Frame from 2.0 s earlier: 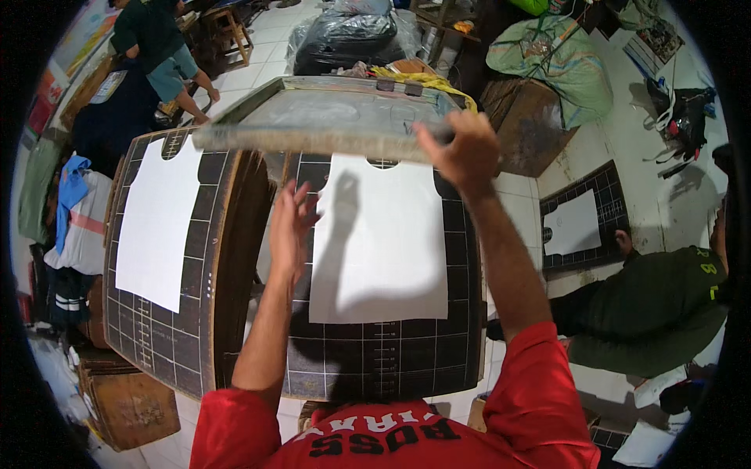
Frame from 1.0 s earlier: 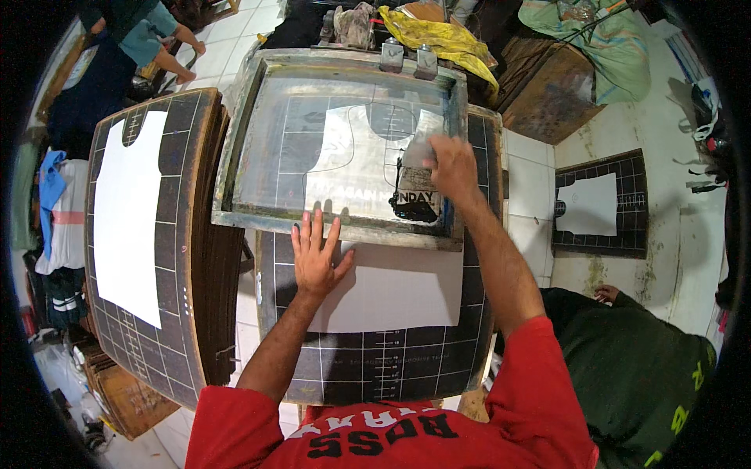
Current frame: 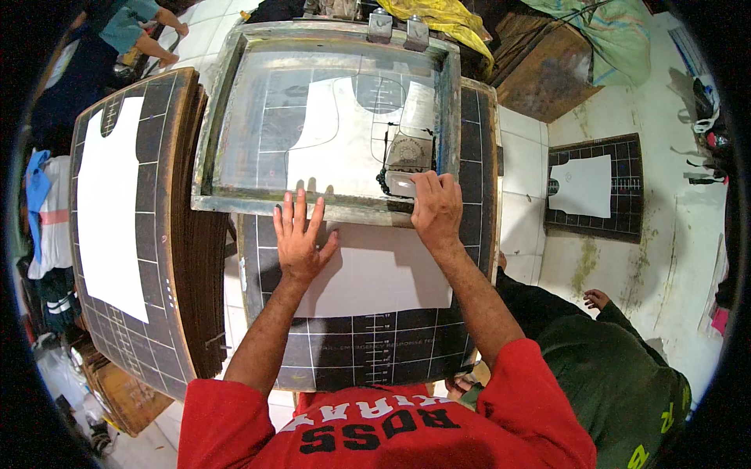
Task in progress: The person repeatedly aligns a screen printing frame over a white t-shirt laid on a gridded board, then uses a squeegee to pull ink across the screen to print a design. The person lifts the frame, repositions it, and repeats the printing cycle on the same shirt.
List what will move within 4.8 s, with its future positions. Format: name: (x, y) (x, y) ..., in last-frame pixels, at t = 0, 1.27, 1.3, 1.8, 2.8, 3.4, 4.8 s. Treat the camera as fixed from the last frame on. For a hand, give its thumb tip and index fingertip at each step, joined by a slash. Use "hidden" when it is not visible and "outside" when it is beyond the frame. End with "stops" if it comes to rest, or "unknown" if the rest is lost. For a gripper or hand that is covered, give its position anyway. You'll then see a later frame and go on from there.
screen printing frame: (331, 120) outside outside outside outside outside hidden
small squeegee: (405, 184) outside outside outside outside outside hidden
gridded board with white shirt panel: (123, 229) (131, 239) (130, 240) (132, 243) (219, 255) (329, 245) (368, 240)
left hand: (332, 232)/(321, 198) (190, 349)/(176, 334) (196, 359)/(181, 344) (217, 390)/(200, 369) (215, 391)/(202, 398) (248, 381)/(232, 379) (282, 358)/(258, 352)
right hand: (423, 190)/(416, 179) outside outside outside outside outside outside

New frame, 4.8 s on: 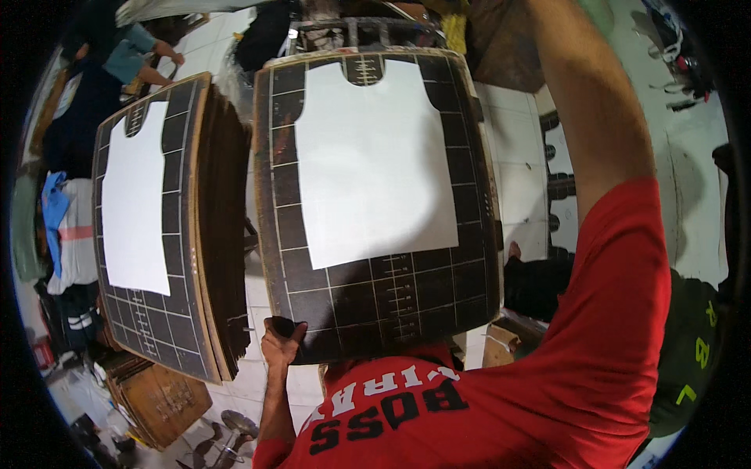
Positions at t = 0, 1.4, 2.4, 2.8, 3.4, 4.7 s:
screen printing frame: hidden hidden (326, 92) (327, 98) (327, 97) (303, 44)
small squeegee: hidden hidden (395, 131) (395, 121) (394, 90) (433, 29)
gridded board with white shirt panel: (375, 205) (374, 182) (380, 203) stops
left hand: (304, 325)/(280, 324) (401, 79)/(375, 59) (336, 177)/(324, 177) (344, 187)/(329, 157) (340, 192)/(328, 160) (298, 90)/(271, 49)

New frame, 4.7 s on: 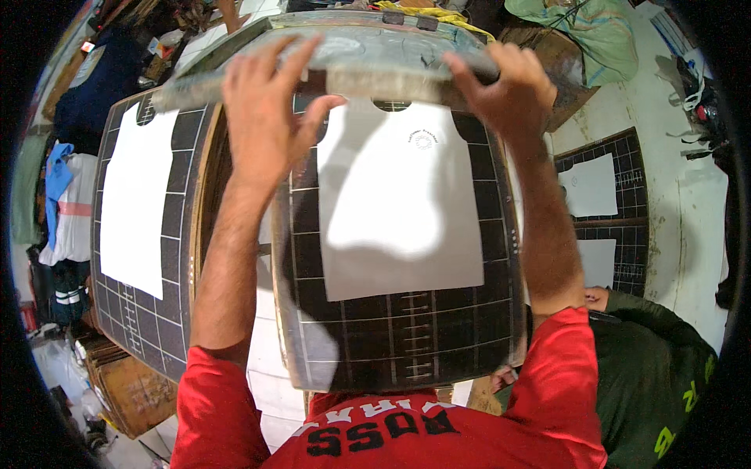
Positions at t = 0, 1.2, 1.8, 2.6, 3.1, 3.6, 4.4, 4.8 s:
screen printing frame: (340, 61) outside (371, 1) outside outside outside outside (368, 94)
small squeegee: (479, 66) outside outside hidden hidden hidden hidden (439, 152)
gridded board with white shirt panel: (143, 234) (223, 257) (320, 247) (391, 230) (390, 221) (385, 217) (386, 211) (389, 229)
left hand: (327, 111)/(304, 61) (266, 378)/(239, 372) (236, 380)/(242, 388) (302, 342)/(276, 343) (301, 338)/(272, 333) (407, 121)/(385, 86) (420, 98)/(396, 72) (329, 171)/(357, 167)
right hand: (446, 67)/(485, 67) outside outside outside outside outside outside (415, 165)/(444, 144)

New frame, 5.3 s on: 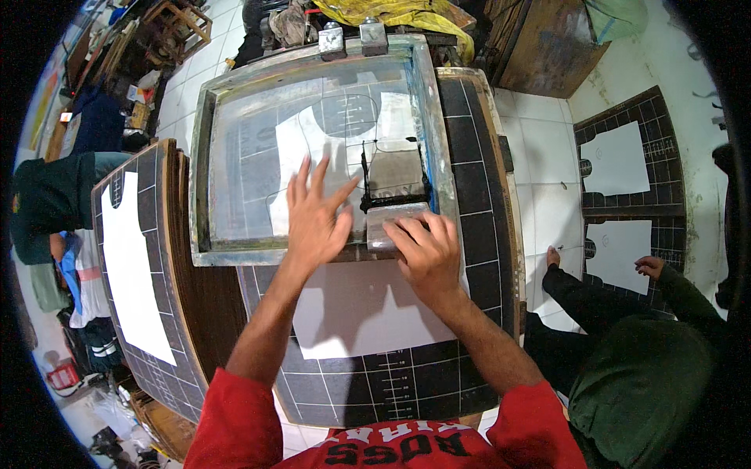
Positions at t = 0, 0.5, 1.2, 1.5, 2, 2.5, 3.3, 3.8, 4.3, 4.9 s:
screen printing frame: (317, 158) (325, 153) (311, 158) (311, 157) (313, 155) (305, 157) (175, 94) (234, 14) (226, 12) (227, 15)
small squeegee: (394, 225) (394, 225) (386, 186) (382, 137) (381, 150) (391, 219) (409, 35) outside outside outside
gridded board with white shirt panel: (138, 281) (138, 281) (138, 281) (138, 281) (138, 281) (138, 281) (138, 281) (159, 297) (160, 325) (258, 295)
left hand: (343, 214)/(350, 186) (361, 195)/(371, 174) (326, 267)/(298, 238) (323, 269)/(299, 239) (320, 270)/(298, 240) (317, 260)/(298, 237) (172, 318)/(165, 309) (242, 417)/(222, 403) (268, 429)/(257, 411) (242, 430)/(258, 438)
right hand: (401, 244)/(392, 224) (402, 246)/(392, 225) (396, 188)/(392, 171) (392, 150)/(390, 130) (398, 157)/(391, 142) (413, 224)/(400, 206) outside unknown

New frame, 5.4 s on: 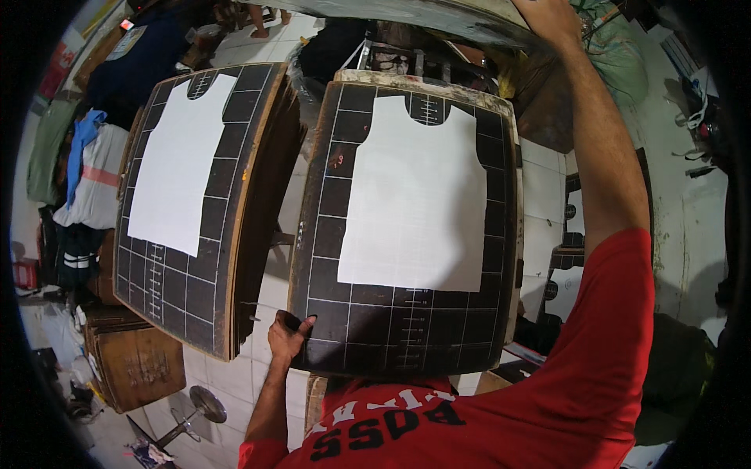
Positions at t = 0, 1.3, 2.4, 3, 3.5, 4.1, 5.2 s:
screen printing frame: (422, 14) hidden (391, 115) (385, 125) (393, 119) (378, 105) (439, 18)
small squeegee: hidden hidden (445, 164) (447, 141) (445, 157) (456, 158) outside
left hand: (313, 320)/(291, 321) (318, 310)/(293, 304) (290, 164)/(284, 172) (288, 167)/(277, 174) (289, 166)/(279, 174) (289, 143)/(288, 148) (255, 218)/(226, 193)
right hand: outside outside (453, 165)/(454, 153) (454, 144)/(455, 130) (458, 160)/(456, 149) (452, 163)/(466, 150) outside

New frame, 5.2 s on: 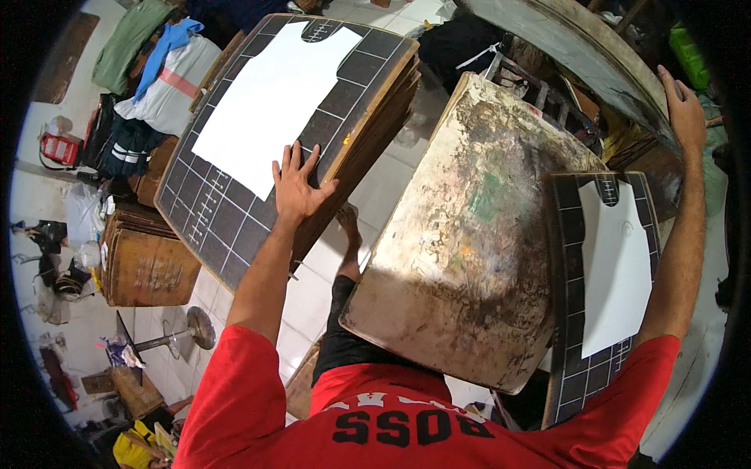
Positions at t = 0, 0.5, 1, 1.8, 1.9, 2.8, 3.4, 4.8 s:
screen printing frame: (581, 64) (590, 59) (565, 43) (577, 45) (560, 36) (547, 42) (562, 38) (608, 52)
small squeegee: (678, 90) (689, 85) (664, 77) (648, 71) (653, 77) (662, 97) hidden hidden
gridded board with white shirt panel: (268, 141) (267, 133) (269, 128) (295, 140) (334, 171) (465, 238) (482, 249) hidden
left hand: (337, 184)/(315, 148) (336, 172)/(314, 137) (300, 211)/(294, 190) (330, 291)/(352, 262) (346, 304)/(346, 277) (328, 305)/(308, 300) (358, 314)/(333, 307) unknown
right hand: (657, 77)/(676, 78) (667, 68)/(677, 68) (649, 68)/(664, 72) (640, 70)/(654, 79) (640, 68)/(654, 77) (646, 87)/(663, 87) (659, 61)/(671, 83) (665, 30)/(672, 40)

